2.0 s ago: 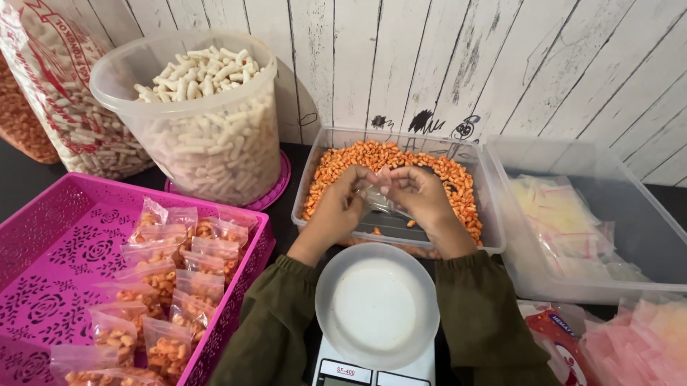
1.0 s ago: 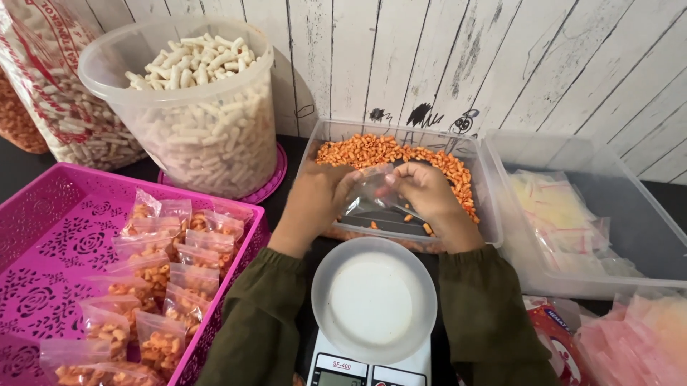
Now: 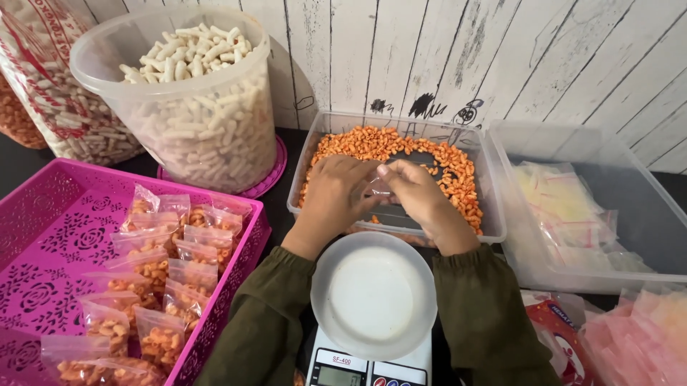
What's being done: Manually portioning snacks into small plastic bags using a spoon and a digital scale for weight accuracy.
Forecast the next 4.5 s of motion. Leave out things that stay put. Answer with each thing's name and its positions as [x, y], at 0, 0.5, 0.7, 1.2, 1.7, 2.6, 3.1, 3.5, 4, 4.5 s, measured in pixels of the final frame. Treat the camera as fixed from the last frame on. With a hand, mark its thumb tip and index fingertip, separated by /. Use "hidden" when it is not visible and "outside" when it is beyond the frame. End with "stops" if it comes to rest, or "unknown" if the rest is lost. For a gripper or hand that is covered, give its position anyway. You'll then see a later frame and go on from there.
small clear zip bag: [378, 188] [340, 170] [339, 165] [329, 163] [330, 160] [351, 174] [353, 178] [351, 175] [325, 156] [331, 158]
metal spoon: [397, 200] [397, 200] [397, 199] [410, 186] [392, 175] [402, 154] [386, 164] [377, 152] [408, 162] [382, 191]
left hand: [380, 200]/[379, 165] [352, 174]/[335, 142] [350, 166]/[336, 143] [326, 150]/[331, 143] [347, 164]/[333, 145] [356, 187]/[351, 154] [362, 191]/[354, 160] [360, 186]/[349, 157] [336, 148]/[328, 136] [344, 154]/[333, 138]
right hand: [378, 165]/[374, 178] [415, 175]/[416, 170] [413, 199]/[417, 196] [430, 194]/[434, 193] [405, 180]/[397, 179] [427, 165]/[424, 155] [405, 167]/[394, 166] [404, 158]/[397, 156] [428, 172]/[425, 162] [401, 195]/[393, 191]

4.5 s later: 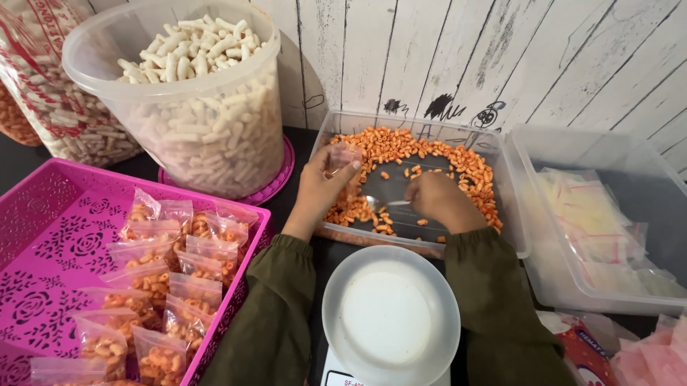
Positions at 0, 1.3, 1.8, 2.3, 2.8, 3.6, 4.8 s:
small clear zip bag: [345, 167] [361, 179] [363, 184] [369, 185] [366, 184] [351, 170] [360, 172]
metal spoon: [397, 203] [428, 170] [421, 177] [409, 178] [405, 169] [422, 177] [430, 155]
left hand: [358, 164]/[346, 146] [371, 196]/[360, 163] [374, 199]/[366, 167] [371, 199]/[365, 167] [374, 196]/[364, 164] [367, 177]/[353, 155] [374, 185]/[357, 155]
right hand: [416, 205]/[407, 201] [445, 176]/[442, 171] [440, 176]/[435, 174] [423, 182]/[418, 180] [426, 173]/[418, 173] [443, 180]/[438, 174] [457, 167]/[448, 155]

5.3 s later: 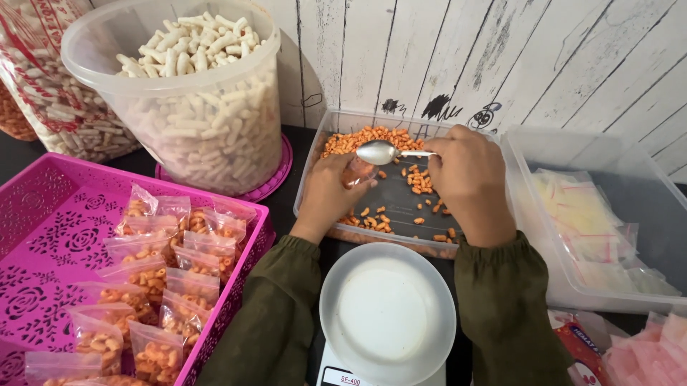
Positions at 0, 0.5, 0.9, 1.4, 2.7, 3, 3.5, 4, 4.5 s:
small clear zip bag: [359, 174] [356, 173] [356, 172] [352, 172] [357, 171] [354, 173] [343, 165] [341, 163] [349, 168]
metal spoon: [408, 153] [422, 154] [426, 165] [421, 193] [404, 158] [400, 155] [412, 171] [381, 201] [419, 157]
left hand: [372, 185]/[356, 158] [371, 182]/[354, 157] [370, 181]/[354, 156] [365, 178]/[351, 154] [370, 182]/[351, 157] [369, 184]/[350, 157] [358, 169]/[336, 149] [356, 165]/[335, 148] [364, 176]/[345, 153]
right hand: [436, 160]/[426, 151] [449, 161]/[439, 156] [453, 168]/[446, 166] [445, 188]/[436, 187] [427, 164]/[421, 159] [423, 164]/[419, 157] [431, 178]/[430, 174] [392, 205]/[391, 199] [436, 167]/[435, 162]

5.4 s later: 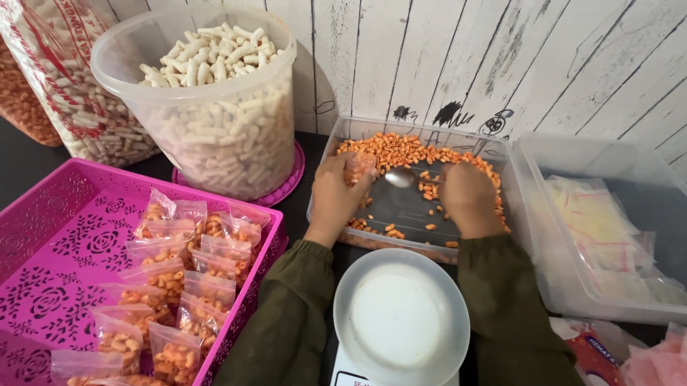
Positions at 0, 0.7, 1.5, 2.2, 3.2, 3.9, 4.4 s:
small clear zip bag: [359, 170] [352, 166] [368, 177] [365, 171] [428, 167] [448, 191] [412, 309]
metal spoon: [424, 180] [408, 203] [412, 162] [407, 218] [414, 222] stops
left hand: [374, 175]/[352, 157] [365, 166]/[345, 151] [382, 184]/[362, 161] [380, 171]/[363, 152] [409, 158]/[408, 148] [429, 165]/[428, 155] [395, 268]/[403, 253]
right hand: [443, 187]/[443, 184] [430, 210]/[426, 203] [434, 175]/[431, 169] [419, 211]/[420, 201] [437, 150]/[437, 141] [451, 168]/[448, 156] [432, 271]/[419, 260]

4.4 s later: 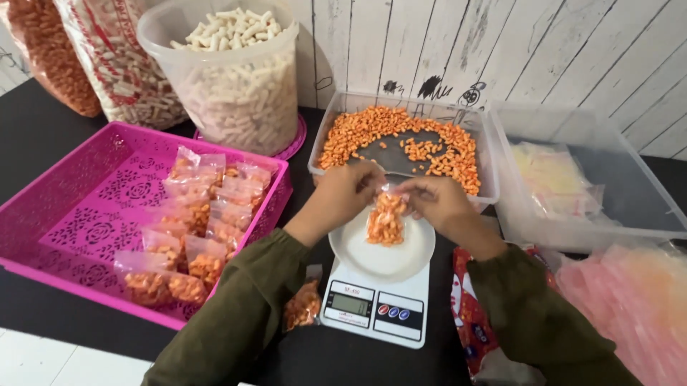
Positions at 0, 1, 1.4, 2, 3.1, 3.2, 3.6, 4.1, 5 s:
small clear zip bag: [386, 217] [375, 241] [375, 241] [375, 241] [374, 243] [376, 243] [394, 207] [402, 138] [384, 144]
left hand: [376, 191]/[382, 182] [350, 188]/[353, 176] [353, 187]/[355, 176] [358, 196]/[362, 193] [365, 210]/[365, 200] [367, 209]/[367, 195] [379, 181]/[388, 174] [402, 146]/[397, 144] [381, 137]/[382, 138]
right hand: [406, 197]/[396, 190] [437, 189]/[436, 177] [435, 190]/[432, 179] [410, 202]/[405, 193] [397, 219]/[386, 206] [400, 220]/[387, 210] [425, 196]/[405, 190] [417, 136]/[419, 113] [390, 141]/[392, 135]

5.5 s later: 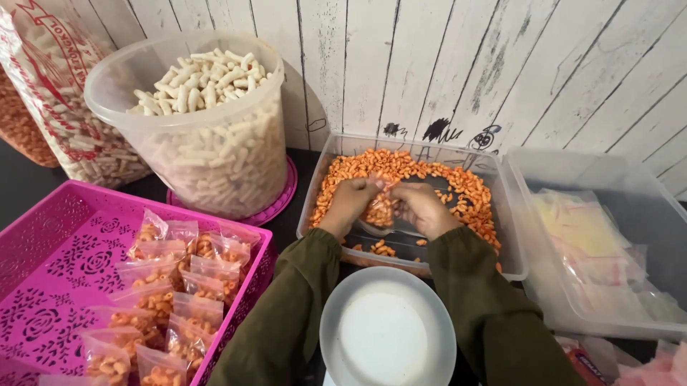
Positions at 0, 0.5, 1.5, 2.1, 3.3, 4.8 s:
small clear zip bag: [379, 204] [380, 202] [380, 206] [379, 200] [398, 203] [383, 348]
left hand: [386, 184]/[385, 189] [375, 185]/[375, 189] [378, 186]/[379, 184] [371, 176]/[377, 177] [395, 190]/[396, 184] [358, 282]/[361, 263]
right hand: [388, 195]/[390, 190] [386, 182]/[390, 184] [384, 184]/[386, 187] [389, 178]/[388, 178] [411, 174]/[409, 176] [437, 280]/[427, 265]

